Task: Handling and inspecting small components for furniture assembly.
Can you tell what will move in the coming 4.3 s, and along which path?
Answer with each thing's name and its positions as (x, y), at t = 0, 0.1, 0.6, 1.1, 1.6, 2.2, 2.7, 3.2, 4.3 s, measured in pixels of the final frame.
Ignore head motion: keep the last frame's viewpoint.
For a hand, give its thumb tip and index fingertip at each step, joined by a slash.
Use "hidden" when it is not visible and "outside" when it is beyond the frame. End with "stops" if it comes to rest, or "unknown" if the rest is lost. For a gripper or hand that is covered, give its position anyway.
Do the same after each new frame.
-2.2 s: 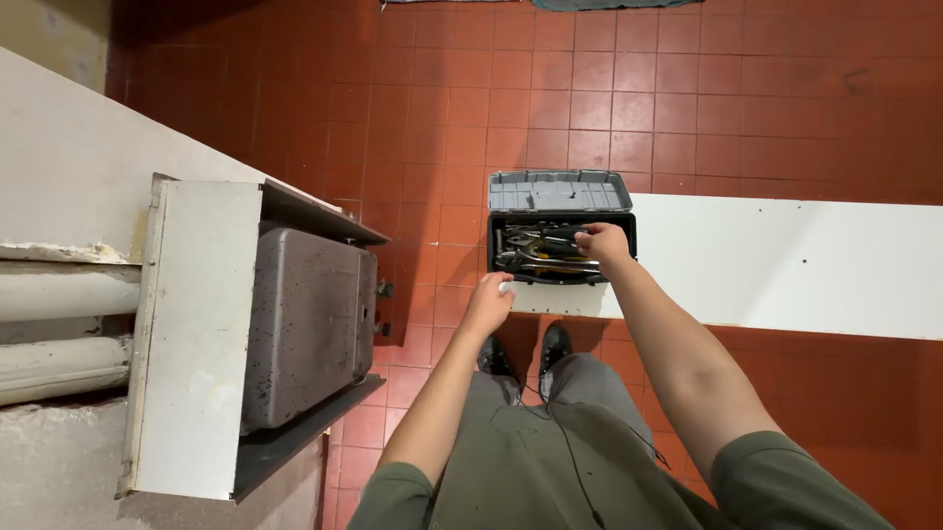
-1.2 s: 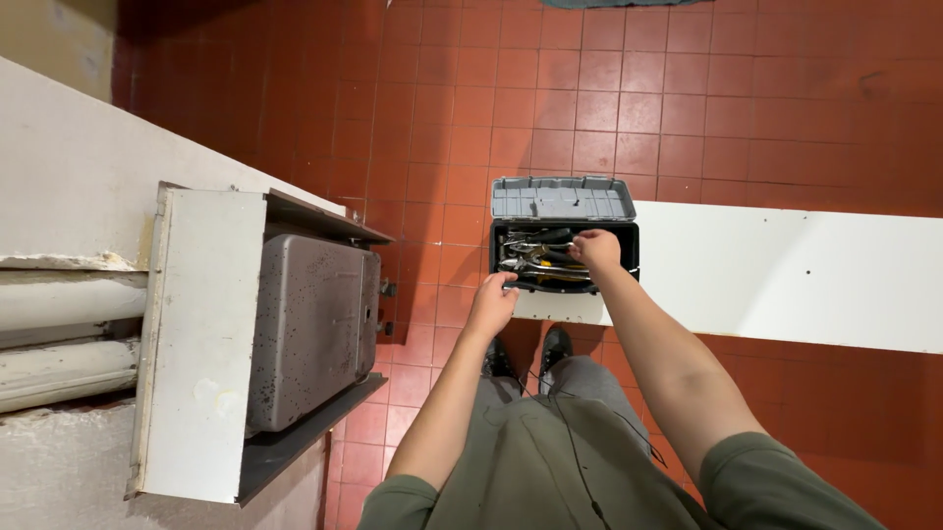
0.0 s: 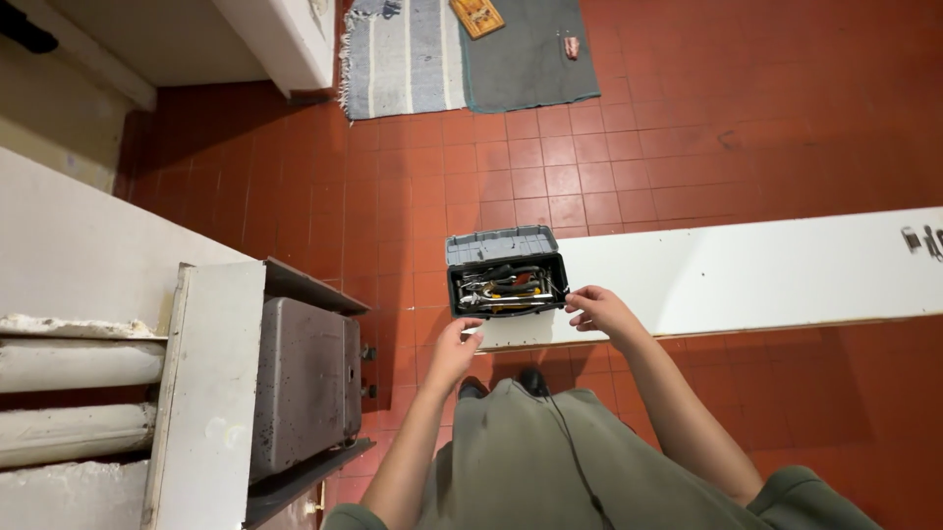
left hand: (481, 333)/(481, 322) (481, 337)/(481, 325) (496, 312)/(496, 299) (503, 305)/(507, 295) (523, 313)/(529, 305) (641, 342)/(646, 331) (774, 408)/(757, 421) (867, 465)/(863, 458) (907, 337)/(907, 334)
right hand: (570, 298)/(569, 302) (578, 298)/(576, 302) (602, 315)/(606, 308) (670, 311)/(666, 309) (692, 341)/(688, 336) (800, 429)/(787, 421) outside outside outside

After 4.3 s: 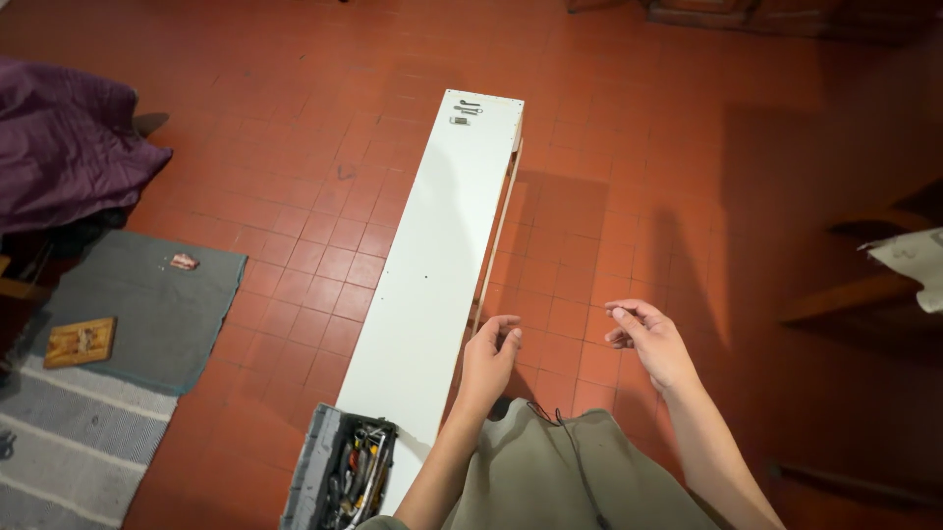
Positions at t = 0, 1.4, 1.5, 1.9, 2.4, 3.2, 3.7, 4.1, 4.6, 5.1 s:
left hand: (516, 332)/(517, 322) (669, 136)/(665, 127) (676, 126)/(671, 117) (670, 94)/(669, 111) (689, 56)/(681, 83) (695, 5)/(691, 18) outside/(678, 1) outside outside outside
right hand: (621, 312)/(610, 309) (758, 130)/(741, 133) (766, 120)/(750, 122) (757, 117)/(744, 126) (768, 83)/(775, 89) (759, 13)/(761, 17) outside outside outside outside

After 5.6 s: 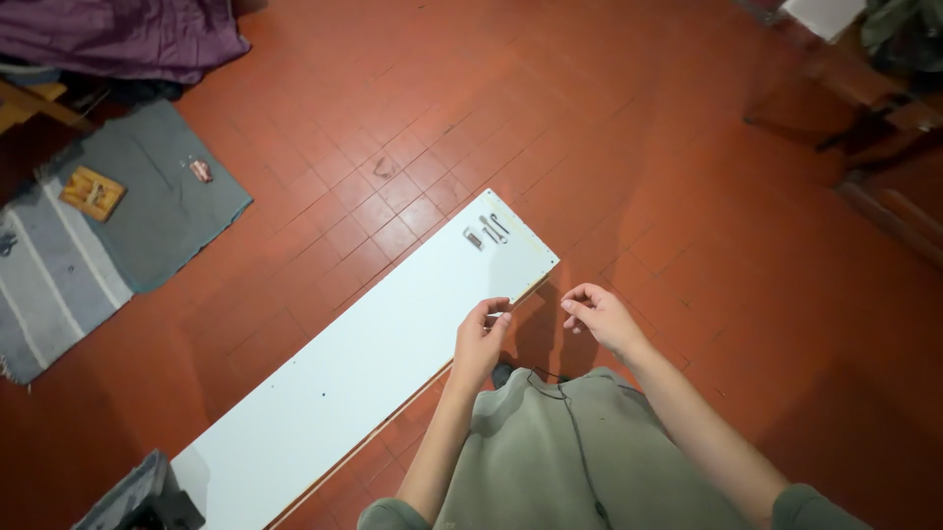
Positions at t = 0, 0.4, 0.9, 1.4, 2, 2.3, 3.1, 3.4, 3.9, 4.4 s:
L-shaped metal hex key: (470, 240) (470, 240) (470, 240) (470, 240) (434, 229) (432, 225) (424, 227) (418, 227) (426, 233) (434, 253)
small dark piece in clear plastic: (474, 238) (474, 238) (474, 238) (474, 238) hidden hidden hidden hidden (440, 241) (440, 263)
left hand: (508, 316)/(508, 303) (471, 297)/(468, 287) (448, 285)/(438, 280) (434, 315)/(417, 303) (414, 317)/(409, 294) (418, 314)/(411, 290) (448, 324)/(431, 317) (453, 330)/(438, 324) (455, 276)/(441, 265) (467, 267)/(470, 268)
right hand: (567, 302)/(566, 303) (532, 276)/(532, 275) (499, 250)/(501, 249) (482, 249)/(486, 249) (454, 235)/(457, 233) (452, 236)/(458, 234) (445, 241)/(452, 240) (439, 241)/(445, 240) (445, 238)/(450, 236) (452, 249)/(455, 254)

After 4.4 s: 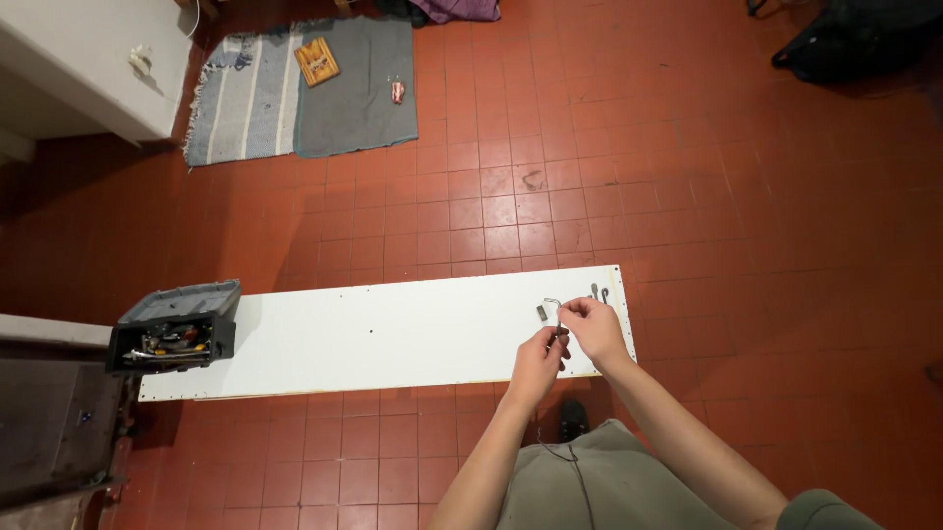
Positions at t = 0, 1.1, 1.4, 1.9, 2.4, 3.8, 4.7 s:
L-shaped metal hex key: (558, 315) (504, 351) (494, 369) (474, 440) (364, 504) outside outside
small dark piece in clear plastic: (541, 312) hidden hidden (444, 424) (357, 460) (406, 408) (406, 408)
left hand: (566, 338)/(567, 340) (505, 375)/(500, 364) (500, 389)/(500, 384) (481, 458)/(485, 441) (370, 524)/(377, 505) outside outside
right hand: (563, 310)/(561, 316) (510, 343)/(504, 347) (504, 367)/(496, 369) (481, 441)/(467, 438) (373, 500)/(363, 497) outside outside

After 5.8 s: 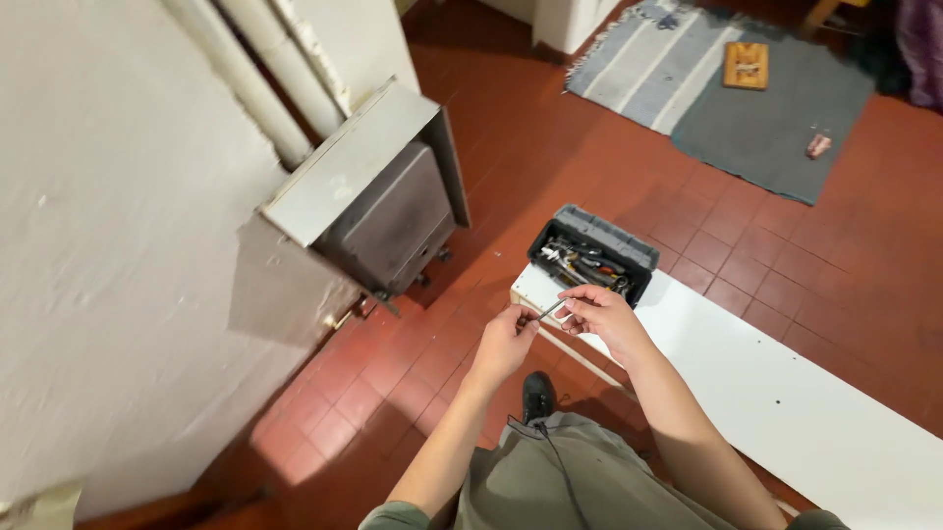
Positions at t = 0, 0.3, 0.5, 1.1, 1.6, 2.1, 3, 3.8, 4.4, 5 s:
L-shaped metal hex key: (550, 311) (582, 279) (604, 269) (606, 257) (613, 266) (632, 263) (620, 252) hidden hidden hidden
left hand: (535, 322)/(533, 319) (566, 282)/(564, 280) (585, 271)/(583, 269) (587, 250)/(588, 248) (548, 237)/(553, 236) (556, 254)/(566, 240) (553, 264)/(569, 248) (565, 269)/(574, 246) (577, 258)/(582, 239) (599, 244)/(606, 239)
right hand: (571, 301)/(561, 298) (607, 279)/(601, 273) (623, 277)/(621, 268) (622, 270)/(622, 266) (621, 273)/(623, 272) (640, 269)/(643, 269) (630, 256)/(632, 255) (614, 239)/(618, 239) (620, 247)/(629, 252) (652, 242)/(650, 248)

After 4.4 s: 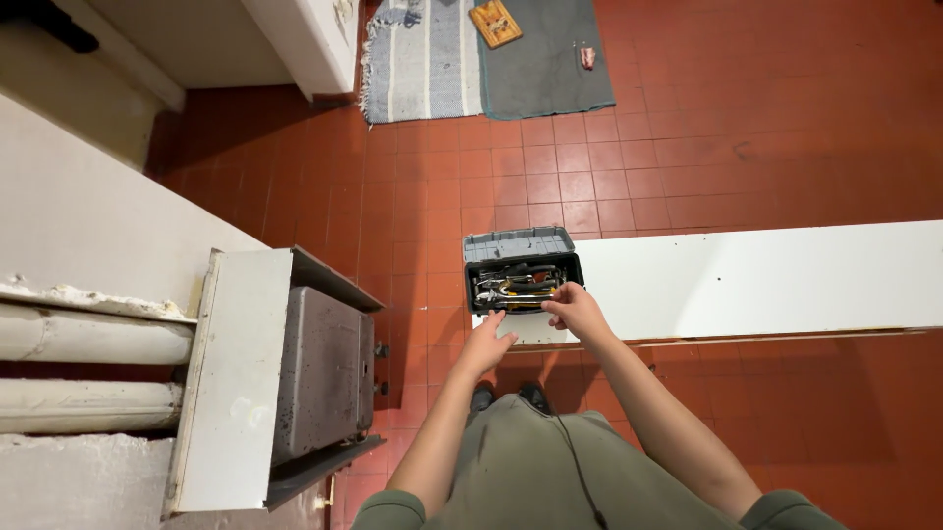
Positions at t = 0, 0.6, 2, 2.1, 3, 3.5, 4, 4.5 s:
left hand: (516, 335)/(503, 309) (527, 315)/(525, 299) (621, 337)/(625, 323) (644, 346)/(649, 331) (798, 409)/(803, 403) (846, 386)/(852, 384) (919, 366)/(920, 364) outside
right hand: (544, 303)/(553, 300) (567, 283)/(569, 288) (655, 338)/(660, 334) (680, 349)/(685, 345) (865, 459)/(860, 456) (910, 426)/(901, 424) outside outside

